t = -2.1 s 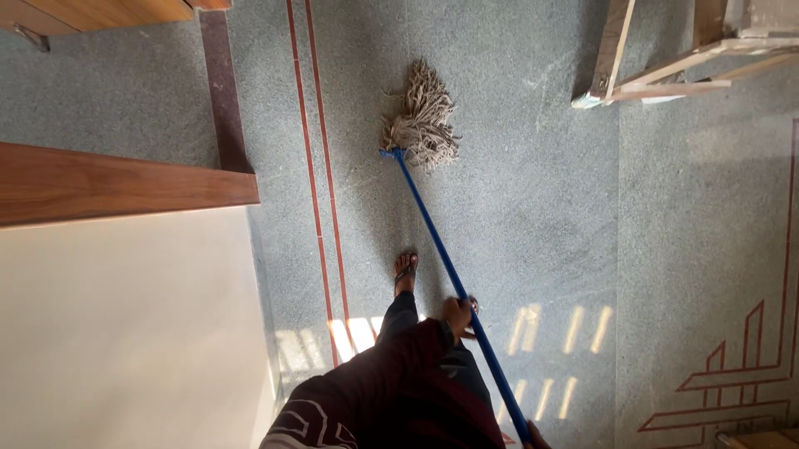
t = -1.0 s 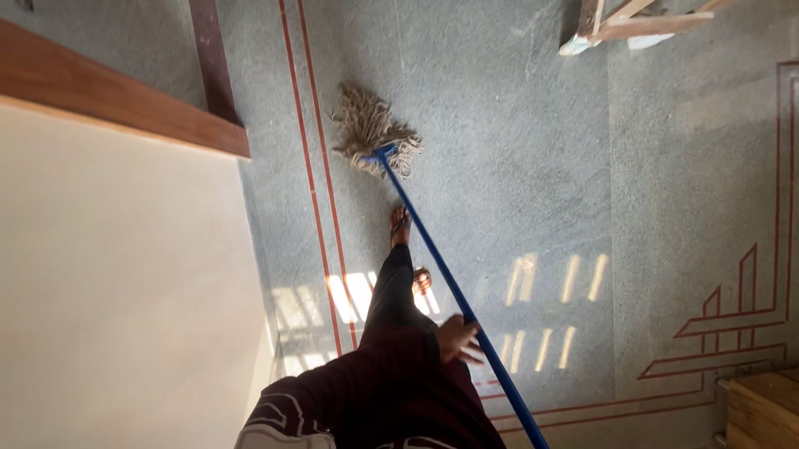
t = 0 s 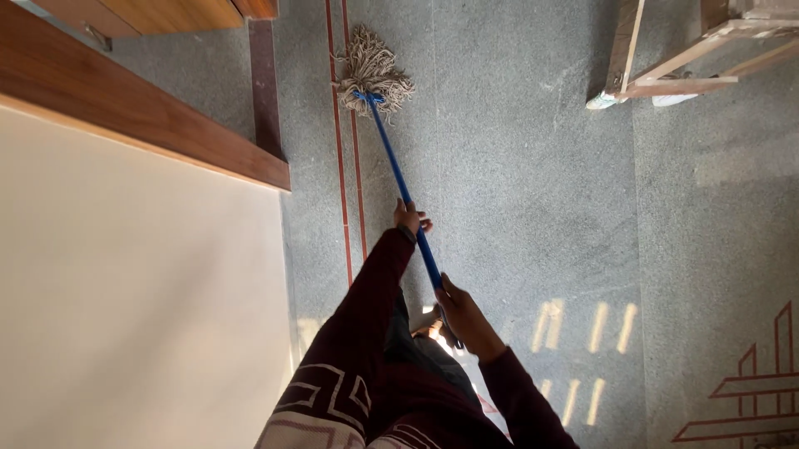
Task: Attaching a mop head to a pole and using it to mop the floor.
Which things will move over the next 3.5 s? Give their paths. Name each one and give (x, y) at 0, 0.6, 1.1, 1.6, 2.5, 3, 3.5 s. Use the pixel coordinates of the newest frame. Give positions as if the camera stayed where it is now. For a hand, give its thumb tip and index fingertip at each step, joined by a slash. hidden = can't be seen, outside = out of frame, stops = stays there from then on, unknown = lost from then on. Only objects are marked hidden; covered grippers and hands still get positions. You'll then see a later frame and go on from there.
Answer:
string mop with blue pole: (397, 175) (425, 266) (422, 299) (389, 289) (330, 224) (317, 158) (328, 183)
left hand: (411, 202)/(406, 200) (462, 313)/(457, 307) (460, 342)/(440, 326) (421, 332)/(428, 315) (373, 256)/(360, 249) (360, 202)/(343, 189) (367, 243)/(367, 242)

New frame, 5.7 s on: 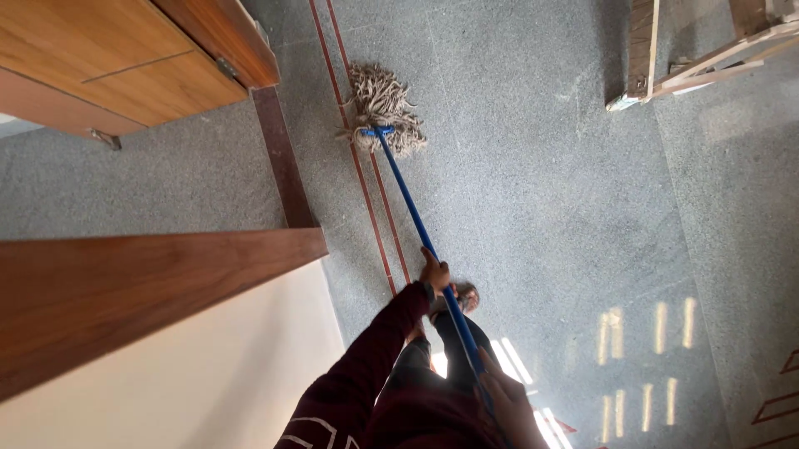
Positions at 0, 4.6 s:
string mop with blue pole: (412, 210) (382, 170)
left hand: (446, 262)/(423, 249) (453, 188)/(429, 199)
right hand: (485, 378)/(480, 352) (571, 221)/(551, 210)

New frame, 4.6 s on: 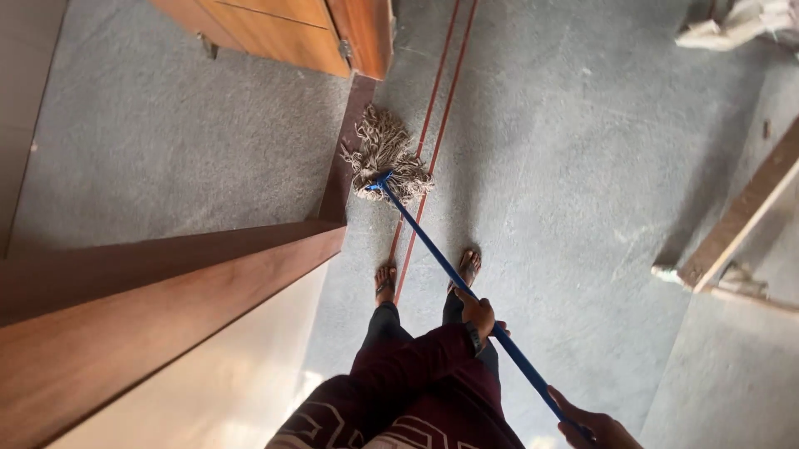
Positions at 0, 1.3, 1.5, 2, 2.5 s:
string mop with blue pole: (434, 251) (422, 181) (405, 173) (392, 131) (347, 112)
left hand: (485, 301)/(459, 291) (495, 165)/(476, 189) (477, 157)/(449, 182) (455, 102)/(431, 133) (390, 108)/(390, 96)
right hand: (566, 421)/(556, 394) (637, 163)/(601, 153) (608, 150)/(585, 148) (568, 37)/(556, 47) (475, 7)/(464, 23)

